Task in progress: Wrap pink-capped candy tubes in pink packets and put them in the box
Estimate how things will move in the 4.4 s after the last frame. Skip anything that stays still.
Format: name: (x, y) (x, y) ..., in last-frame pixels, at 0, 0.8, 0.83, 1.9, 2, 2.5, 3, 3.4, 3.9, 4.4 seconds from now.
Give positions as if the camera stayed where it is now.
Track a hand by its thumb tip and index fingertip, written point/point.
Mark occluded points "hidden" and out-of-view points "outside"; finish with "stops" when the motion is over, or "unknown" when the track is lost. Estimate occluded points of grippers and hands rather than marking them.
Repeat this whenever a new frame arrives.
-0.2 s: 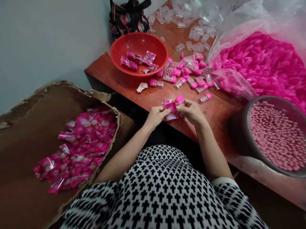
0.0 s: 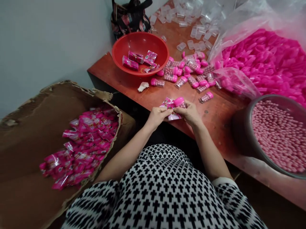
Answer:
pink-capped candy tube: (181, 104) (178, 119) (179, 119) (179, 117) (179, 116) (177, 117) (174, 118) (173, 120) (171, 120) (169, 119)
pink printed packet: (172, 113) (170, 106) (170, 106) (176, 104) (176, 103) (173, 105) (173, 108) (168, 108) (167, 109) (167, 117)
left hand: (175, 111)/(172, 114) (173, 104)/(171, 107) (174, 105)/(172, 108) (181, 113)/(178, 119) (181, 111)/(178, 117) (178, 114)/(175, 120) (178, 117)/(175, 122) (175, 116)/(172, 120) (172, 116)/(171, 121) (175, 123)/(171, 131)
right hand: (173, 109)/(176, 106) (176, 120)/(177, 121) (176, 120)/(177, 121) (178, 118)/(176, 121) (176, 118)/(176, 121) (175, 119)/(174, 121) (175, 120)/(172, 122) (174, 122)/(176, 118) (172, 125)/(173, 122) (170, 126)/(177, 124)

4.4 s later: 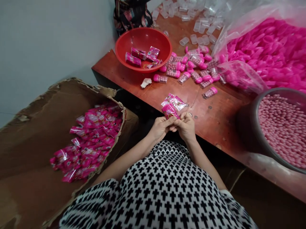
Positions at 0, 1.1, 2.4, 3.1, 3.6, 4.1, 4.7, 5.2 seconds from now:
pink-capped candy tube: (210, 93) (210, 93) (213, 89) (186, 111) (183, 111) stops
pink printed packet: hidden (178, 102) (183, 100) (172, 100) (178, 97) (184, 96) (181, 97) (183, 99)
left hand: (178, 118)/(174, 126) (181, 106)/(182, 104) (186, 102)/(181, 105) (170, 95)/(171, 98) (180, 95)/(179, 99) (189, 103)/(185, 106) (186, 102)/(184, 108) (187, 105)/(184, 110)
right hand: (173, 120)/(180, 119) (187, 99)/(187, 97) (205, 89)/(208, 91) (187, 113)/(190, 111) (182, 114)/(185, 112) (185, 113)/(187, 112) stops

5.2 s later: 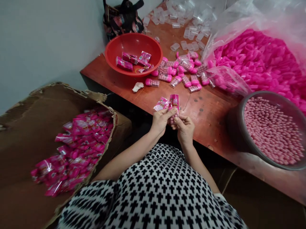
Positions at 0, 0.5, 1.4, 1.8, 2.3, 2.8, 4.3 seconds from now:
pink-capped candy tube: (174, 115) (175, 114) (155, 112) hidden hidden hidden hidden
pink-capped candy tube: (153, 83) (153, 83) (153, 83) (153, 83) (153, 83) (153, 83) (161, 95)
pink printed packet: (174, 103) (174, 106) (152, 109) hidden hidden hidden hidden
pink printed packet: hidden hidden hidden (161, 105) (161, 105) (165, 104) (139, 101)
left hand: (178, 109)/(176, 114) (177, 113)/(175, 116) (158, 117)/(159, 119) (141, 99)/(135, 93) (154, 97)/(148, 87) (163, 107)/(165, 104) (138, 100)/(139, 101)
right hand: (176, 117)/(178, 117) (177, 117)/(178, 117) (162, 118)/(163, 117) (166, 116)/(166, 117) (172, 116)/(171, 117) (174, 108)/(174, 105) (159, 97)/(165, 98)

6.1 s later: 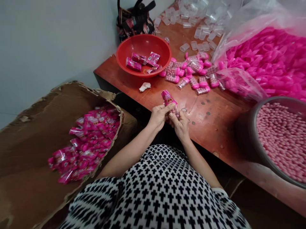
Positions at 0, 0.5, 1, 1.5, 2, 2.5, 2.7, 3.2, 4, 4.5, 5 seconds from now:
pink-capped candy tube: (203, 90) (203, 90) (203, 90) (203, 90) (203, 90) (203, 90) (203, 90) (203, 90) (207, 90) (177, 118) (177, 117)
pink printed packet: (167, 99) (172, 102) (169, 107) hidden hidden hidden hidden hidden hidden hidden hidden
pink printed packet: hidden hidden hidden (167, 107) (167, 107) (167, 107) (167, 107) (173, 105) (168, 106) (167, 103) (169, 102)
left hand: (176, 103)/(173, 110) (178, 110)/(176, 114) (177, 115)/(171, 121) (160, 110)/(157, 102) (168, 107)/(169, 106) (149, 82)/(148, 84) (163, 99)/(161, 92) (169, 108)/(170, 104) (168, 104)/(167, 108) (166, 101)/(166, 104) (171, 101)/(170, 105)
right hand: (171, 114)/(172, 117) (171, 116)/(173, 119) (173, 117)/(174, 119) (174, 113)/(173, 118) (177, 108)/(177, 112) (177, 116)/(178, 120) (180, 116)/(180, 120) (174, 107)/(178, 104) (200, 88)/(208, 90) (176, 122)/(178, 120) (176, 119)/(179, 119)

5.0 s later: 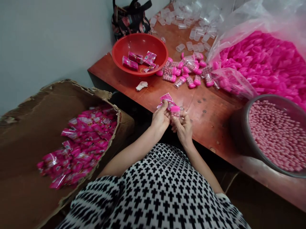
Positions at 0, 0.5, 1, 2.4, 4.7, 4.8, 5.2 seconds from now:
pink-capped candy tube: (197, 80) (197, 80) (197, 80) (197, 80) (176, 114) (176, 113) (174, 112)
pink printed packet: (167, 101) (173, 99) (176, 102) hidden hidden hidden hidden
left hand: (168, 99)/(168, 104) (179, 104)/(176, 109) (181, 109)/(178, 114) (168, 107)/(169, 103) (177, 107)/(174, 111) (175, 105)/(173, 109) (173, 103)/(171, 107)
right hand: (174, 117)/(177, 117) (174, 117)/(178, 116) (176, 117)/(180, 114) (172, 103)/(175, 100) (171, 114)/(178, 104) (172, 115)/(180, 106) (176, 117)/(178, 115)

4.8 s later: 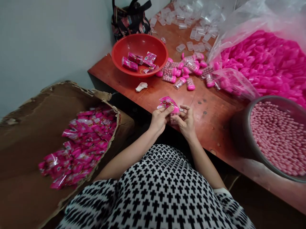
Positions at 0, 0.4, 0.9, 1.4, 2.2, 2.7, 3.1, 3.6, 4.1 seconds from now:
pink-capped candy tube: (175, 115) (173, 114) (173, 115) (174, 117) (89, 108) hidden hidden hidden hidden
pink printed packet: (169, 104) (166, 101) (168, 101) (170, 103) (89, 108) hidden hidden hidden hidden
pink printed packet: hidden hidden hidden hidden (166, 105) (166, 105) (166, 104) (143, 82) hidden
left hand: (174, 107)/(173, 111) (173, 105)/(171, 109) (174, 107)/(172, 112) (175, 109)/(175, 113) (107, 109)/(123, 100) (165, 104)/(166, 103) (164, 103)/(164, 100) (142, 85)/(142, 83) (164, 101)/(165, 101)
right hand: (172, 117)/(180, 108) (176, 120)/(178, 117) (175, 119)/(178, 118) (177, 121)/(179, 120) (175, 114)/(177, 115) (173, 109)/(176, 112) (174, 112)/(177, 116) (174, 112)/(176, 115) (169, 100)/(171, 96)

